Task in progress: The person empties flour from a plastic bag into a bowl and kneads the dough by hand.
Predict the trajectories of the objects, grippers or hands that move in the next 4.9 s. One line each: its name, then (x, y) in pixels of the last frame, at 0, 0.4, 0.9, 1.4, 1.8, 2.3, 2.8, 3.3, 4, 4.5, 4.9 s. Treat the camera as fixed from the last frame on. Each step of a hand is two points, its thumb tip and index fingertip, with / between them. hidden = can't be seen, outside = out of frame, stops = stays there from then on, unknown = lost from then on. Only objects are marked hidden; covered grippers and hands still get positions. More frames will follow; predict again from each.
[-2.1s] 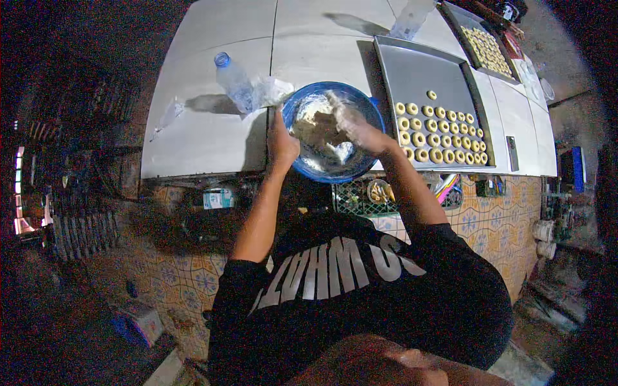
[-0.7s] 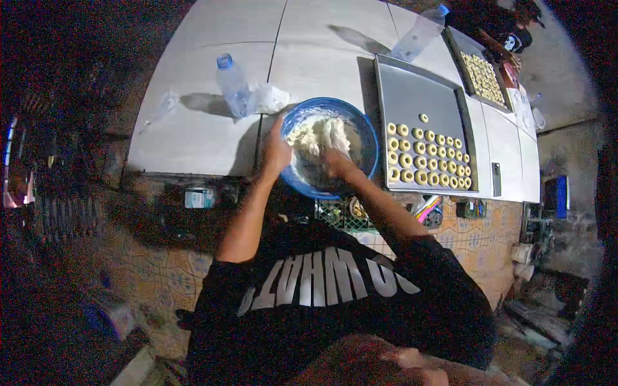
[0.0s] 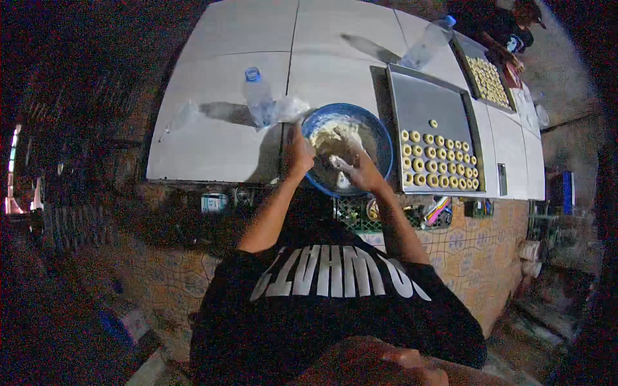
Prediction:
clear plastic flour bag: (291, 108) (291, 108) (291, 108) (288, 101) (299, 108) (348, 122) (378, 135) (383, 142) (383, 140) (380, 143) (373, 142)
pale dough lump: (336, 141) (344, 142) (340, 146) (341, 148) (342, 146) (358, 151) (360, 152) (359, 153) (358, 153) (354, 153) (353, 155)
left hand: (308, 144)/(297, 119) (291, 123)/(273, 124) (292, 115)/(290, 115) (273, 108)/(268, 99) (275, 102)/(291, 92) (341, 123)/(331, 107) (359, 126)/(366, 110) (356, 127)/(372, 115) (366, 120)/(378, 115) (364, 124)/(373, 122) (363, 125)/(373, 123)
right hand: (336, 160)/(338, 136) (362, 150)/(366, 131) (355, 160)/(355, 134) (349, 154)/(351, 144) (358, 144)/(352, 133) (377, 139)/(358, 136) (377, 141)/(366, 142) (372, 143)/(361, 136) (369, 139)/(357, 135) (361, 139)/(355, 133) (355, 138)/(353, 128)

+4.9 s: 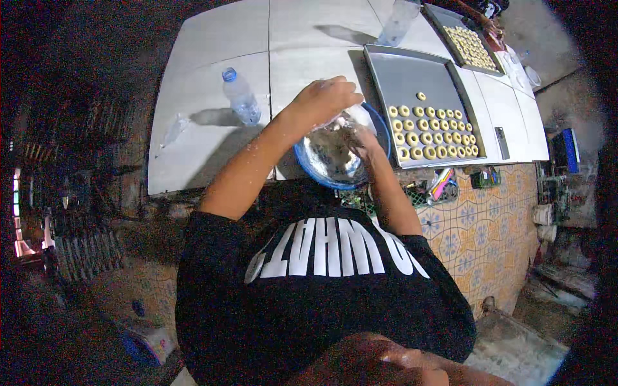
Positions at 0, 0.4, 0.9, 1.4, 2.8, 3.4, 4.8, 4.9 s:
clear plastic flour bag: (351, 115) (352, 117) (354, 113) (350, 117) (344, 114) (344, 113) (334, 112) (334, 110)
left hand: (344, 105)/(354, 101) (340, 108)/(349, 104) (350, 105)/(355, 101) (347, 111)/(350, 104) (340, 109)/(347, 103) (341, 118)/(344, 100) (327, 115)/(328, 105) (330, 117)/(328, 104)
right hand: (343, 122)/(340, 113) (352, 115)/(342, 110) (345, 128)/(342, 127) (348, 122)/(346, 117) (350, 119)/(341, 118) (346, 126)/(345, 128) (340, 129)/(343, 122) (332, 129)/(332, 118)

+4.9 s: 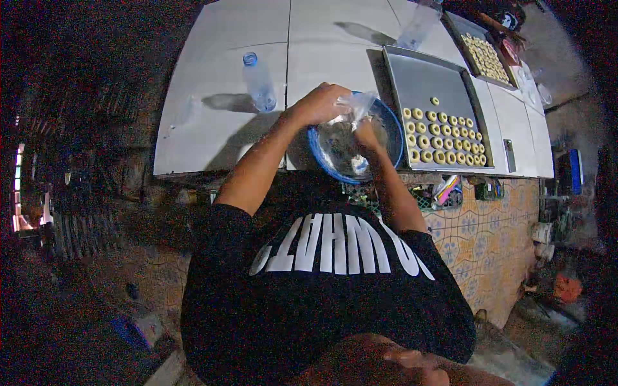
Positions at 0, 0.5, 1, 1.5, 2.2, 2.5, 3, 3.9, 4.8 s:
clear plastic flour bag: (355, 105) (351, 101) (366, 102) (367, 101) (358, 100) (368, 106) (360, 109) (343, 108) (297, 102)
left hand: (350, 112)/(349, 99) (355, 105)/(349, 96) (362, 104)/(359, 92) (359, 107)/(357, 96) (359, 107)/(354, 98) (366, 120)/(361, 103) (352, 103)/(360, 99) (337, 98)/(341, 94) (291, 91)/(294, 87)
right hand: (349, 125)/(350, 114) (354, 123)/(351, 117) (358, 124)/(361, 117) (362, 129)/(364, 121) (364, 131)/(364, 120) (363, 131)/(364, 123) (359, 126)/(362, 117) (352, 116)/(348, 111) (359, 131)/(360, 121)

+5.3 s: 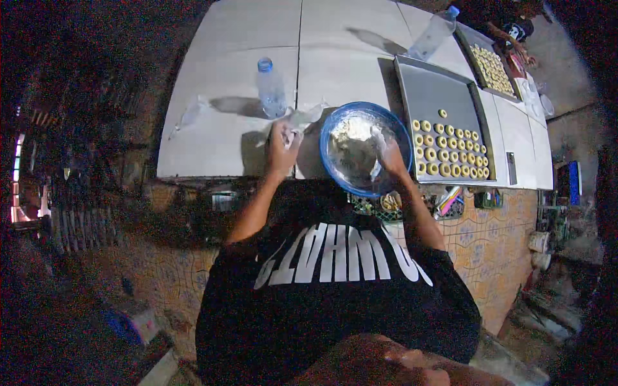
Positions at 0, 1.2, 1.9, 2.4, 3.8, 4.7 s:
blue mixing bowl: (366, 149) (363, 151) (362, 148) (362, 146) (356, 137) (357, 142)
left hand: (299, 134)/(287, 123) (314, 177)/(323, 148) (313, 177)/(321, 148) (317, 175)/(322, 151) (312, 161)/(316, 139) (316, 166)/(316, 137)
right hand: (376, 150)/(372, 135) (371, 147)/(372, 138) (369, 146)/(371, 138) (343, 154)/(336, 135) (338, 130)/(343, 120) (337, 142)/(338, 139)

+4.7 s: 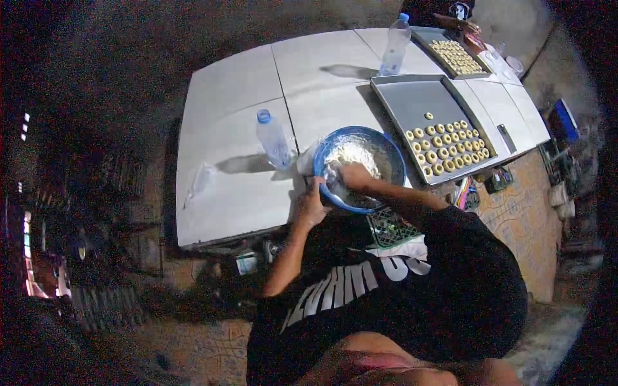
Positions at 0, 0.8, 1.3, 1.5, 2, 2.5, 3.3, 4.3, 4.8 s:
blue mixing bowl: (358, 170) (361, 168) (361, 166) (359, 166) (371, 177) (363, 168) (367, 168) (370, 167) (363, 162)
pale dough lump: (351, 161) (349, 161) (351, 159) (352, 159) (361, 169) (355, 161) (366, 157) (364, 159) (354, 156)
left hand: (329, 205)/(320, 177) (338, 211)/(325, 184) (341, 214)/(328, 188) (339, 208)/(325, 184) (339, 214)/(329, 187) (333, 203)/(332, 188) (341, 202)/(338, 185) (339, 199)/(340, 181) (333, 193)/(333, 180)
right hand: (340, 178)/(340, 174) (349, 188)/(337, 172) (344, 175)/(333, 163) (339, 167)/(339, 162) (363, 190)/(353, 175) (346, 172)/(348, 169) (362, 170)/(363, 146) (365, 158)/(368, 148) (367, 198)/(356, 191)

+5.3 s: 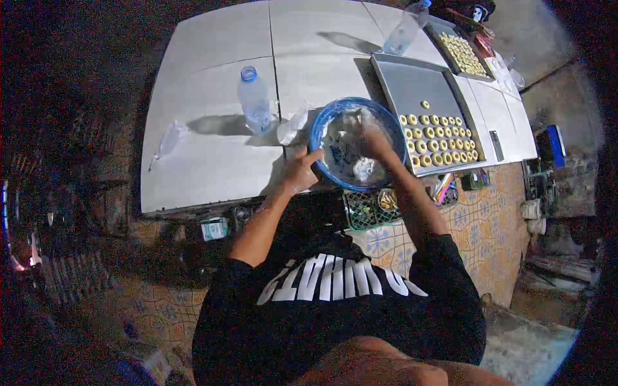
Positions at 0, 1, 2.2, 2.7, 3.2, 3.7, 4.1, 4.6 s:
pale dough lump: (354, 129) (357, 144) (350, 133) (343, 123) (345, 127) (318, 114) (364, 125) (372, 127)
left hand: (318, 172)/(321, 155) (309, 156)/(306, 134) (331, 143)/(323, 113) (326, 94)/(331, 99) (335, 110)/(337, 111) (303, 94)/(312, 92) (366, 111)/(361, 124) (367, 124)/(370, 92)
right hand: (351, 135)/(352, 126) (356, 148)/(362, 123) (368, 131)/(358, 116) (365, 139)/(360, 127) (370, 108)/(339, 114) (395, 110)/(365, 108) (368, 112)/(348, 114) (374, 111)/(355, 111)

